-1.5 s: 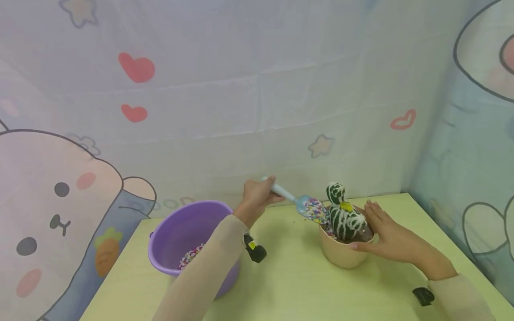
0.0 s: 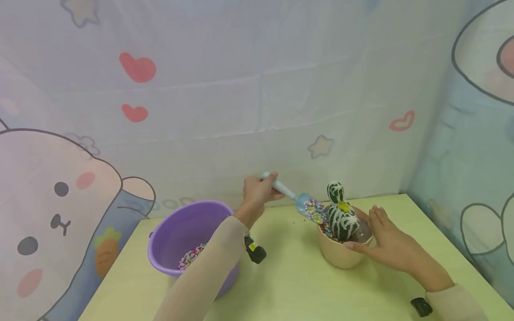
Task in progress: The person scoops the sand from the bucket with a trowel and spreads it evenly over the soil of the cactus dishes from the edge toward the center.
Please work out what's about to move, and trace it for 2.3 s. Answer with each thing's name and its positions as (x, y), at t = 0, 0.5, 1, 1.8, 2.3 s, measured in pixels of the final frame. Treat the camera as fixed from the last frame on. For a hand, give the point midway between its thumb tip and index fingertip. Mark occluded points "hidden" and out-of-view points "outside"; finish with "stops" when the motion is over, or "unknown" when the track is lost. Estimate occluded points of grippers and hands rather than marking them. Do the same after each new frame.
left hand: (274, 176) (275, 174) (282, 172) (290, 174) (280, 167)
right hand: (346, 221) (351, 223) (350, 224) (347, 222) (350, 210)

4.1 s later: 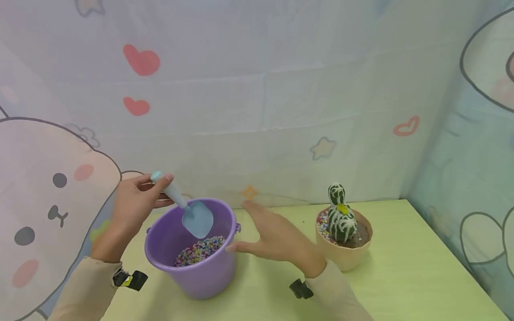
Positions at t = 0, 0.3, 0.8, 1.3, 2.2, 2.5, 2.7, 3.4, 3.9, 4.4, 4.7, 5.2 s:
light blue trowel: (186, 207) (186, 213) (192, 221) (200, 229) (202, 232) (202, 232) (204, 232) (209, 231) (213, 232) (215, 231) (212, 231) (205, 231)
left hand: (176, 176) (185, 181) (193, 195) (204, 202) (205, 203) (205, 203) (206, 204) (211, 203) (215, 203) (215, 200) (212, 202) (200, 202)
right hand: (235, 220) (221, 224) (222, 221) (221, 221) (219, 221) (219, 221) (220, 221) stops

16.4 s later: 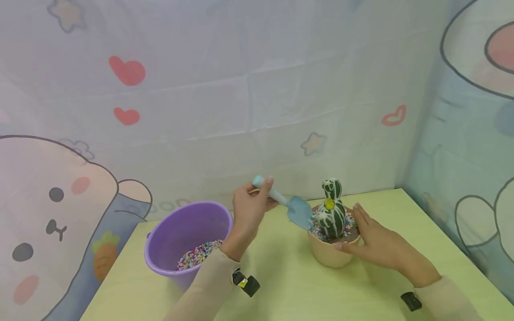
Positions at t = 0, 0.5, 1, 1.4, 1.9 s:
light blue trowel: (288, 203) (289, 204) (288, 203) (283, 203) (256, 191)
left hand: (271, 180) (272, 182) (273, 183) (268, 183) (232, 171)
right hand: (337, 220) (336, 223) (335, 223) (336, 215) (325, 195)

